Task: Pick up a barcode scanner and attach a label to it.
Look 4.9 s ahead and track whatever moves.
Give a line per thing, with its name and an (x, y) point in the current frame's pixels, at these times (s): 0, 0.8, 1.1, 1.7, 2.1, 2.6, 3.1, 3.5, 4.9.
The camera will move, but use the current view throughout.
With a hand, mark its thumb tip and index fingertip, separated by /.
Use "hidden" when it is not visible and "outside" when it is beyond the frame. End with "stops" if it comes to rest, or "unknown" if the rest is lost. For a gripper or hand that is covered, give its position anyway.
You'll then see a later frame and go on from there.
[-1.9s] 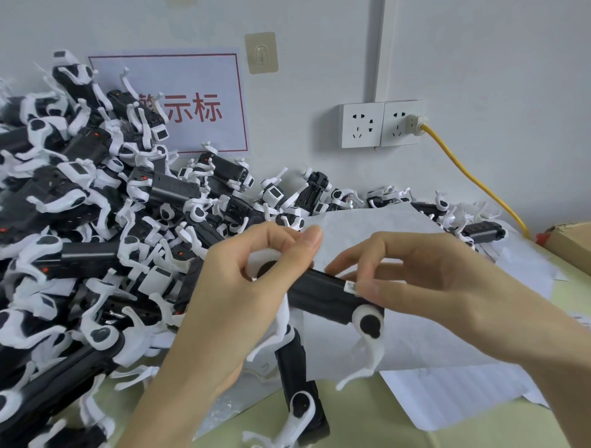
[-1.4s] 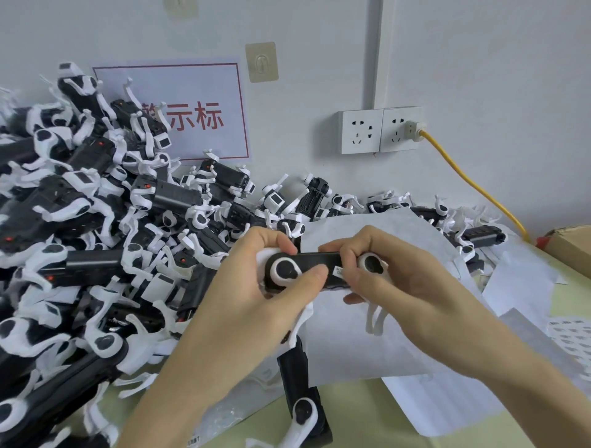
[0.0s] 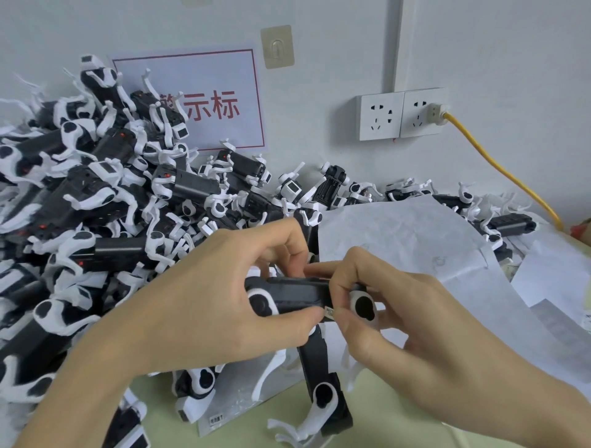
black and white scanner: (307, 296) (302, 318) (304, 316) (310, 306) (313, 302) (285, 273) (307, 250) (331, 258) (335, 266)
small white label: (330, 313) (327, 340) (331, 337) (336, 326) (335, 316) (309, 272) (319, 233) (338, 242) (350, 252)
left hand: (322, 308)/(296, 279) (315, 336)/(300, 291) (321, 339)/(298, 295) (329, 327)/(298, 286) (337, 315)/(297, 290) (306, 278)/(268, 266) (318, 251)/(298, 212) (336, 268)/(323, 236) (347, 274)/(319, 235)
right hand: (334, 320)/(341, 325) (322, 337)/(349, 355) (336, 365)/(343, 360) (346, 337)/(348, 332) (343, 323)/(340, 313) (377, 261)/(372, 265) (355, 258)/(354, 259) (355, 254)/(349, 251) (356, 252)/(346, 258)

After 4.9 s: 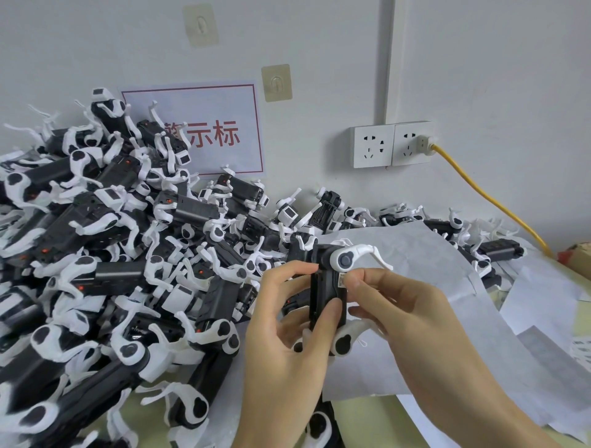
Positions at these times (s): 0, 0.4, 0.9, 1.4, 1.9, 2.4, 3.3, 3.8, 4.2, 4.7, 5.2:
black and white scanner: (328, 294) (327, 295) (326, 293) (326, 293) (323, 295) (317, 293) (322, 291) (340, 262) (355, 253) (355, 264) (317, 270)
small white label: (343, 280) (342, 281) (341, 280) (341, 281) (338, 282) (331, 282) (332, 282) (356, 257) (367, 244) (350, 257) (334, 270)
left hand: (340, 302)/(313, 264) (340, 304)/(313, 244) (348, 296)/(319, 246) (339, 296)/(316, 245) (338, 294)/(316, 250) (327, 293)/(315, 247) (317, 293)/(325, 252) (355, 265)/(360, 224) (344, 255)/(374, 215) (338, 262)/(367, 227) (279, 245)/(311, 260)
right hand: (348, 280)/(338, 286) (347, 280)/(339, 288) (349, 280)/(341, 291) (348, 280)/(340, 288) (347, 286)/(338, 295) (329, 283)/(335, 269) (340, 292)/(337, 288) (364, 265)/(354, 270) (375, 265)/(375, 252) (363, 261)/(374, 269) (347, 290)/(348, 244)

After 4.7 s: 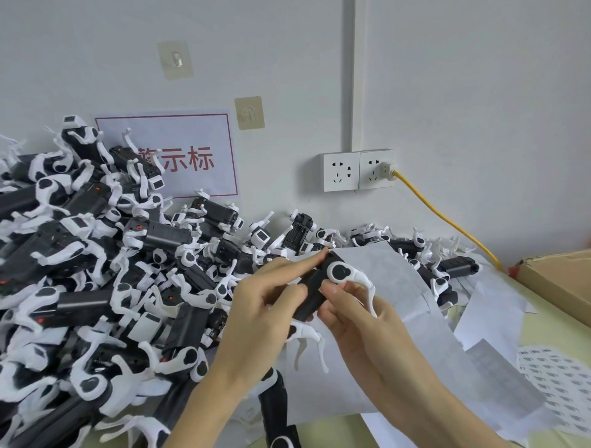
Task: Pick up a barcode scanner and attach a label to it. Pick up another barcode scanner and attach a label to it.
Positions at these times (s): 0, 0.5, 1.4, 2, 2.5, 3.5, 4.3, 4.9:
black and white scanner: (314, 289) (280, 295) (297, 273) (313, 281) hidden hidden hidden hidden
small white label: (309, 283) (296, 294) (317, 276) (332, 286) hidden hidden hidden hidden
black and white scanner: (276, 414) (276, 414) (276, 414) (276, 414) (276, 414) (237, 274) (300, 272) (294, 278)
white label backing sheet: (369, 328) (369, 328) (369, 328) (369, 328) (369, 328) (353, 322) (313, 370) (313, 370)
left hand: (299, 287)/(326, 253) (244, 272)/(274, 286) (265, 268)/(279, 275) (291, 269)/(290, 257) (299, 328)/(282, 335) (225, 255)/(217, 249) (281, 271)/(282, 257) (273, 275)/(274, 271)
right hand: (321, 286)/(330, 294) (306, 314)/(311, 269) (330, 300)/(322, 271) (329, 290)/(327, 284) (470, 226)/(430, 234) (325, 342)/(303, 318) (349, 267)/(328, 272) (345, 267)/(328, 272)

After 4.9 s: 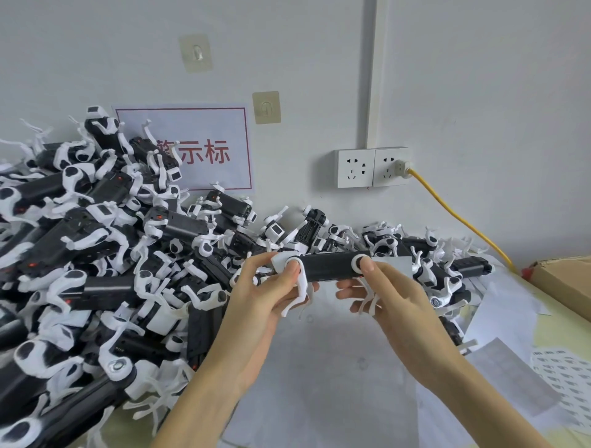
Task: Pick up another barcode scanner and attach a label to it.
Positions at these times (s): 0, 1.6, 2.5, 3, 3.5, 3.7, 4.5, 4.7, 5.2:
black and white scanner: (325, 266) (332, 281) (364, 246) hidden hidden hidden hidden hidden hidden
black and white scanner: (202, 333) (202, 333) (202, 333) (202, 333) (236, 321) (251, 315) (325, 289) (336, 281) (344, 290)
left hand: (294, 266)/(292, 263) (317, 268)/(287, 242) (327, 279)/(307, 246) (319, 300)/(309, 303) (230, 320)/(243, 295) (231, 305)/(253, 266) (297, 266)/(288, 237) (303, 269)/(296, 234) (330, 296)/(301, 238)
right hand: (365, 261)/(345, 266) (364, 263)/(339, 271) (398, 247)/(368, 261) unknown

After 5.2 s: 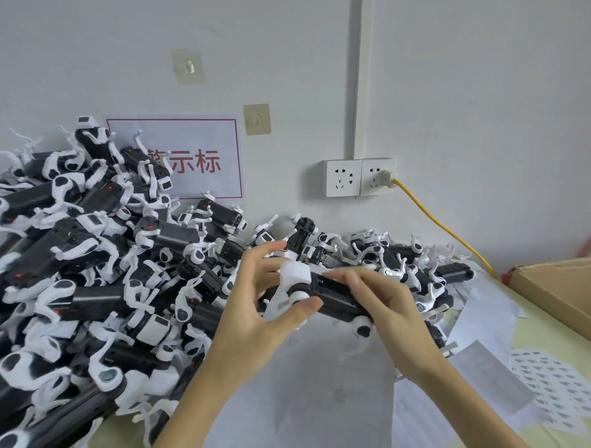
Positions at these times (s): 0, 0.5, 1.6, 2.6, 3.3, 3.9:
black and white scanner: (328, 296) (305, 270) (320, 277) (313, 280) (333, 304) (305, 279)
left hand: (316, 302)/(289, 247) (277, 269)/(270, 253) (306, 307)/(294, 249) (295, 301)/(286, 249) (326, 331)/(308, 269) (294, 275)/(292, 277)
right hand: (350, 273)/(327, 274) (341, 281)/(335, 263) (372, 252)/(345, 251) (332, 299)/(330, 251) (359, 264)/(332, 308) (329, 286)/(313, 282)

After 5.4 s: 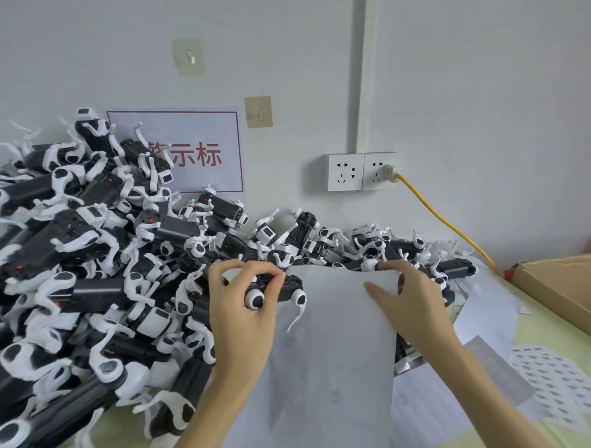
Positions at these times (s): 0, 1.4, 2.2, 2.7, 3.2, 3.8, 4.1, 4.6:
black and white scanner: (268, 287) (221, 307) (188, 280) (243, 280) (259, 282) (263, 287) stops
white label backing sheet: (323, 365) (294, 283) (327, 273) (352, 350) (352, 353) (351, 357) stops
left hand: (278, 278)/(278, 275) (205, 252)/(226, 243) (116, 239)/(187, 235) (273, 266)/(261, 260) (289, 279)/(284, 268) (291, 283)/(292, 269) (289, 285)/(289, 281) (286, 285)/(289, 281)
right hand: (368, 283)/(378, 265) (357, 253)/(342, 246) (415, 228)/(402, 213) (326, 262)/(310, 259) (332, 273)/(320, 275) (313, 285)/(310, 277) (311, 287)/(306, 282) (311, 284)/(304, 284)

